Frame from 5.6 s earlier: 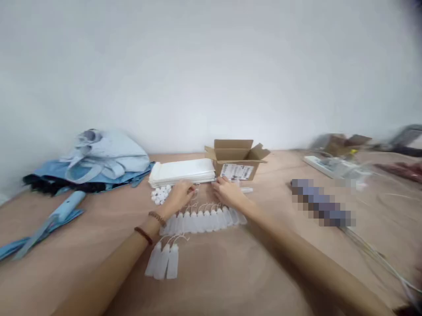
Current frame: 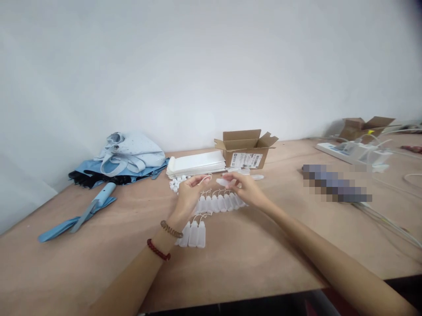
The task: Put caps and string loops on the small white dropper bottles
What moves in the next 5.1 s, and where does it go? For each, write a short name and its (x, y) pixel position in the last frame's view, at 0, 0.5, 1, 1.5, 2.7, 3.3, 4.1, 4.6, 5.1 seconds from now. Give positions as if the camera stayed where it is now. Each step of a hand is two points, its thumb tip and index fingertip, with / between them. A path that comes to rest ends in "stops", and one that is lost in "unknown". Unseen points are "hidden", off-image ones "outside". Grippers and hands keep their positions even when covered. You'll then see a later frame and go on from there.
small white dropper bottle: (224, 182) (220, 186) (219, 186) (219, 188) (215, 224) (208, 237) stops
white cap with string loop: (206, 178) (210, 183) (211, 182) (213, 184) (215, 212) (208, 224) stops
left hand: (210, 179)/(210, 177) (214, 182)/(215, 182) (213, 183)/(214, 184) (217, 185)/(219, 186) (220, 239)/(221, 211) (213, 254)/(213, 226) (211, 253)/(208, 213) (201, 256)/(196, 208) (209, 256)/(204, 209)
right hand: (227, 185)/(223, 178) (223, 190)/(219, 182) (224, 189)/(219, 184) (222, 192)/(216, 184) (227, 226)/(225, 231) (226, 231)/(219, 237) (221, 232)/(216, 236) (215, 254)/(222, 242) (216, 252)/(222, 242)

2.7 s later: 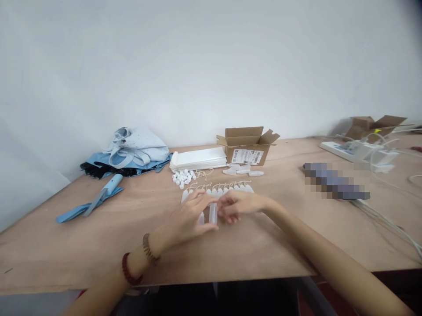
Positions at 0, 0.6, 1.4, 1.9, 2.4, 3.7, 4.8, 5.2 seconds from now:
small white dropper bottle: (213, 213) (206, 224) stops
small white dropper bottle: hidden hidden hidden hidden hidden (229, 172) (219, 174) (219, 175)
white cap with string loop: (214, 203) (207, 213) stops
left hand: (217, 227)/(219, 202) (210, 240)/(211, 215) (208, 239)/(206, 204) (199, 242)/(196, 198) (206, 242)/(203, 199) (210, 172)/(214, 174) (205, 173)/(205, 170) (209, 178)/(209, 176)
right hand: (224, 216)/(222, 220) (223, 220)/(217, 226) (218, 221)/(213, 225) (212, 240)/(219, 230) (213, 238)/(219, 230) (234, 175)/(229, 175) (225, 174)/(223, 172) (225, 172)/(224, 174)

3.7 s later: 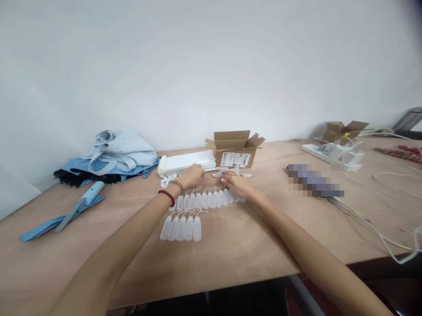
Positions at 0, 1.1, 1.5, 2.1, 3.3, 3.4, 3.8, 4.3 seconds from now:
small white dropper bottle: (218, 176) (209, 179) (210, 179) (207, 182) (207, 183) (207, 183) (206, 186) (207, 189)
left hand: (199, 177)/(203, 179) (193, 179)/(193, 175) (198, 183)/(197, 181) (197, 182)/(197, 180) (200, 185)/(200, 181) (200, 185)/(200, 181) (198, 182)/(201, 181) (201, 189)/(206, 185)
right hand: (223, 178)/(218, 178) (214, 178)/(211, 176) (214, 177)/(213, 178) (212, 179)/(211, 184) (211, 181)/(208, 187) (210, 181)/(207, 189) (205, 185)/(203, 190) (203, 195)/(210, 192)

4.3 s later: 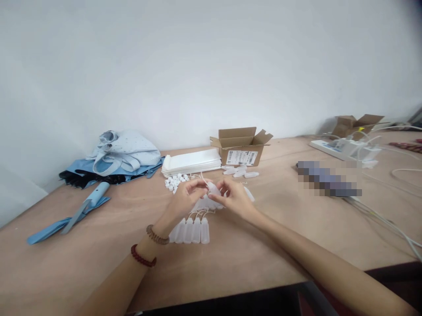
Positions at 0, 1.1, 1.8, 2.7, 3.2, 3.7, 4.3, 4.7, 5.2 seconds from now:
small white dropper bottle: (214, 189) (216, 199) (215, 235) (214, 232) stops
small white dropper bottle: hidden hidden hidden hidden (239, 173) (239, 173) (238, 173) (242, 168) (220, 180)
white cap with string loop: (207, 181) (218, 180) hidden (212, 220) stops
white cap with string loop: hidden hidden hidden hidden hidden hidden (188, 178) (187, 181) (201, 181)
left hand: (209, 189)/(213, 186) (225, 208)/(226, 186) (214, 249)/(220, 228) (216, 248)/(208, 212) (190, 178)/(196, 180) (185, 173)/(194, 170) (185, 178)/(194, 172) (191, 181)/(197, 174) (204, 188)/(207, 175)
right hand: (210, 196)/(217, 192) (213, 189)/(218, 190) (216, 241)/(229, 239) (219, 228)/(228, 229) (248, 173)/(239, 171) unknown

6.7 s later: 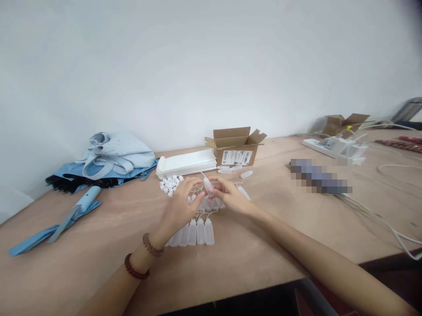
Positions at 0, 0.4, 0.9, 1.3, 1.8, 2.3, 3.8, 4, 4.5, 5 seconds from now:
small white dropper bottle: (208, 186) (208, 193) (219, 224) (219, 233) stops
white cap with string loop: (204, 177) (206, 183) (218, 212) (219, 219) (216, 218) stops
left hand: (204, 194)/(206, 183) (209, 202)/(211, 185) (223, 233)/(228, 216) (221, 241)/(223, 227) (223, 251)/(215, 216) (206, 207)/(202, 201) unknown
right hand: (208, 189)/(204, 182) (207, 189)/(202, 190) (219, 218)/(229, 225) (225, 225)/(233, 231) (221, 230)/(230, 231) (220, 207)/(226, 211) (249, 172)/(244, 171) stops

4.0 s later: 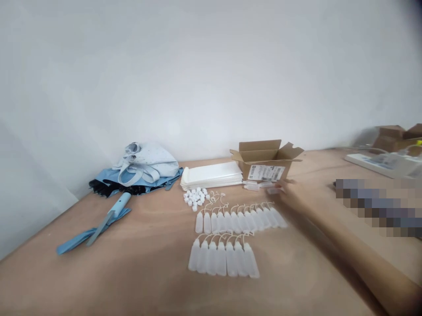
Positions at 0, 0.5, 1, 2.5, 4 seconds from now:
small white dropper bottle: (272, 190) (274, 191) (276, 190) (257, 214) (257, 212)
right hand: (280, 188)/(275, 188) (280, 193)/(273, 191) (280, 192)/(274, 189) (256, 213)/(263, 214) (253, 218)/(248, 202)

